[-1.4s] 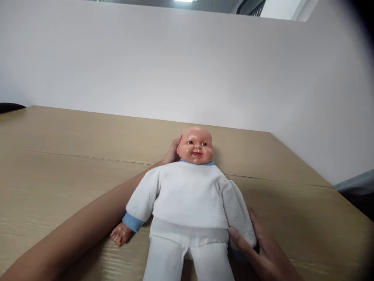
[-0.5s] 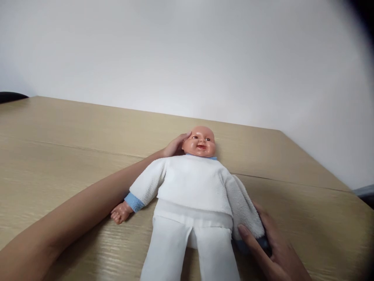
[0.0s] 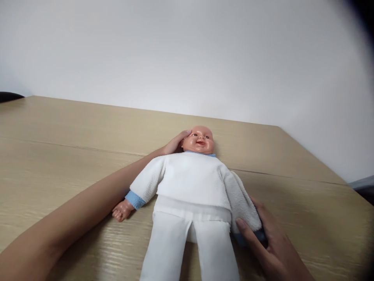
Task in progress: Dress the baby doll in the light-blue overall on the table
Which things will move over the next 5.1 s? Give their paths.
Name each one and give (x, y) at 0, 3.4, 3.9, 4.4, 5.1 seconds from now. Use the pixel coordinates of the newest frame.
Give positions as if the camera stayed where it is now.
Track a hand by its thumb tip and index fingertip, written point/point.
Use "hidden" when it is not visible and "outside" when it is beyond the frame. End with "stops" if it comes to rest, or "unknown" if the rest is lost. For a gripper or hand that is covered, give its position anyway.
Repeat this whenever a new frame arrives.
baby doll in white clothes: (193, 195) (192, 179) stops
left hand: (192, 129)/(204, 139) outside unknown
right hand: (239, 219)/(240, 195) outside outside unknown

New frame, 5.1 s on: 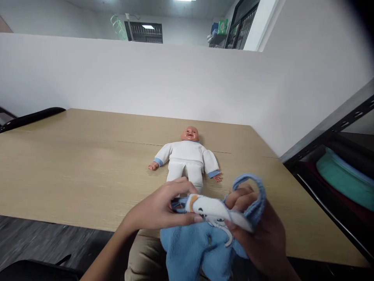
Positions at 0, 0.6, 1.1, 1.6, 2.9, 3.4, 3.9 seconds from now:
light-blue overall: (206, 234) (193, 186) (189, 187) (195, 183) (194, 187) (196, 187) (197, 182)
left hand: (201, 225)/(198, 206) (196, 172)/(203, 159) (201, 170)/(214, 169) (199, 175)/(189, 168) (187, 165)/(184, 171) (180, 200)/(186, 202) (189, 192)/(192, 191)
right hand: (224, 215)/(237, 215) (211, 185)/(200, 162) (200, 187)/(197, 164) unknown

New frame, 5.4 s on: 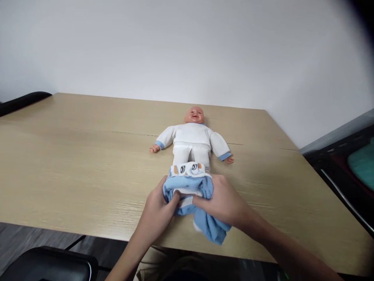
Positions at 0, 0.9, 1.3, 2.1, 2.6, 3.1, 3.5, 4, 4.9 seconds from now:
light-blue overall: (194, 191) (191, 197) (192, 190) (206, 202) (207, 195) (208, 196) (210, 194) (214, 196) (209, 195)
left hand: (181, 187)/(181, 183) (173, 192)/(177, 187) (177, 187)/(179, 173) (211, 199)/(203, 185) (213, 183)/(203, 181) (210, 193)/(202, 190) (210, 183)/(210, 184) (210, 201)/(205, 196) (209, 191)/(212, 193)
right hand: (194, 195)/(191, 190) (193, 201)/(188, 190) (195, 196)/(189, 174) (212, 188)/(211, 179) (220, 172)/(211, 174) (226, 206)/(219, 203) (228, 196)/(214, 193) unknown

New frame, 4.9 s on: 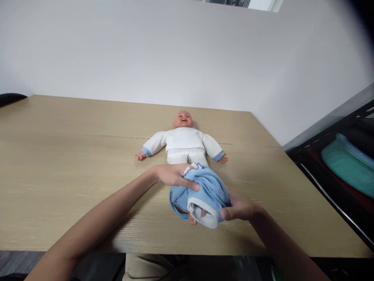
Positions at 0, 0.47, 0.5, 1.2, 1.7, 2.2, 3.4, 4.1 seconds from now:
light-blue overall: (202, 194) (203, 189) (203, 189) (205, 206) (202, 206) (201, 205) (192, 187) (190, 181)
left hand: (202, 190)/(204, 192) (194, 201)/(196, 194) (194, 201)/(196, 195) (202, 202)/(204, 184) (201, 205)/(205, 183) (203, 200)/(206, 179) (179, 183)/(177, 180) (175, 173)/(173, 170)
right hand: (218, 208)/(198, 192) (207, 199)/(203, 185) (209, 195)/(205, 184) (216, 214)/(218, 207) (215, 209)/(215, 202) (215, 206)/(213, 197) (209, 174)/(209, 170) (207, 166)/(206, 163)

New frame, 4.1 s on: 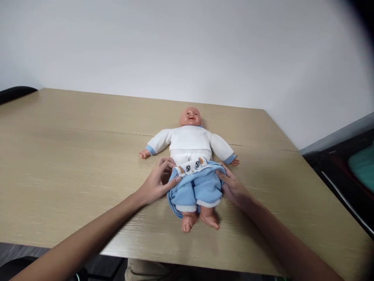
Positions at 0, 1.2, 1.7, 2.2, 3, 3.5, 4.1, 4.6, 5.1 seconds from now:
light-blue overall: (195, 186) (196, 185) (195, 184) (188, 181) (189, 169) stops
left hand: (179, 177)/(178, 173) (176, 175)/(177, 172) (177, 182)/(176, 173) (170, 160)/(171, 163) (177, 146)/(178, 149) (171, 150)/(169, 153) (170, 149)/(169, 152) (180, 143)/(179, 144) (169, 150)/(173, 150)
right hand: (215, 170)/(214, 166) (219, 171)/(211, 168) (216, 174)/(209, 168) (211, 176)/(207, 167) (201, 151)/(205, 151) (211, 156)/(211, 158) (213, 154)/(213, 157) (205, 150)/(207, 151) (212, 158)/(208, 156)

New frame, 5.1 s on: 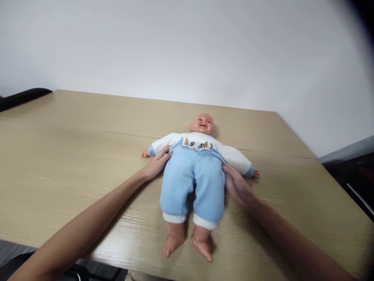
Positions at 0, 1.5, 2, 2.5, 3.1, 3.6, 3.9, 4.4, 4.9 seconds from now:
light-blue overall: (194, 175) (197, 174) (195, 173) (196, 179) (195, 182) (194, 183) (193, 178) (192, 181) (190, 181)
left hand: (174, 154)/(178, 154) (180, 155)/(180, 156) (181, 154)/(182, 151) (173, 150)/(175, 149) (176, 148)/(178, 151) (175, 148)/(175, 153) (171, 145)/(173, 150) (167, 144)/(169, 147) (167, 144)/(168, 147)

